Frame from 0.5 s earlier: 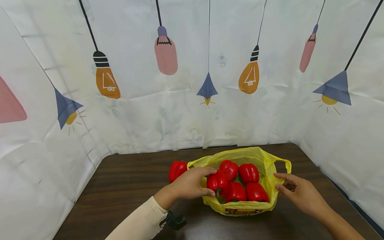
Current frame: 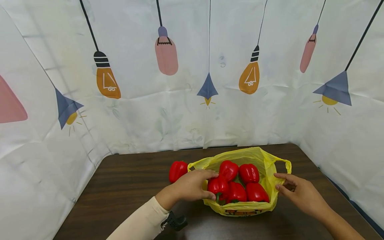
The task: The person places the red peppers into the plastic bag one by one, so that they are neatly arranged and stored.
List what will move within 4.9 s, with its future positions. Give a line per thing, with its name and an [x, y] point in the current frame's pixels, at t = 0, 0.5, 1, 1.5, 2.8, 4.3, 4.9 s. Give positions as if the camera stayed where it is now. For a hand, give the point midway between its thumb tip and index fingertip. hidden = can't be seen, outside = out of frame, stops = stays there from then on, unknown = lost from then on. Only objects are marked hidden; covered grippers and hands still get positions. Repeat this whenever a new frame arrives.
red bell pepper: [178, 171] [178, 171] [178, 171] [178, 171] [179, 172] [177, 166] [181, 162]
left hand: [212, 189] [212, 191] [213, 191] [199, 180] [171, 173] [168, 169] [172, 166]

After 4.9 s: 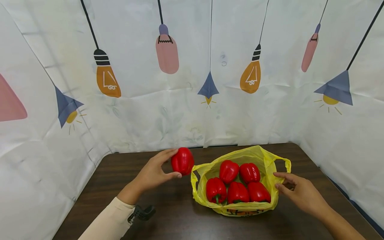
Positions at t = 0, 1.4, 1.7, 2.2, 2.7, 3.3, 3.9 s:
red bell pepper: [182, 161] [213, 173] [214, 171] [212, 168] [219, 167] [219, 164] [217, 164]
left hand: [173, 165] [207, 176] [207, 173] [207, 170] [214, 170] [213, 166] [212, 166]

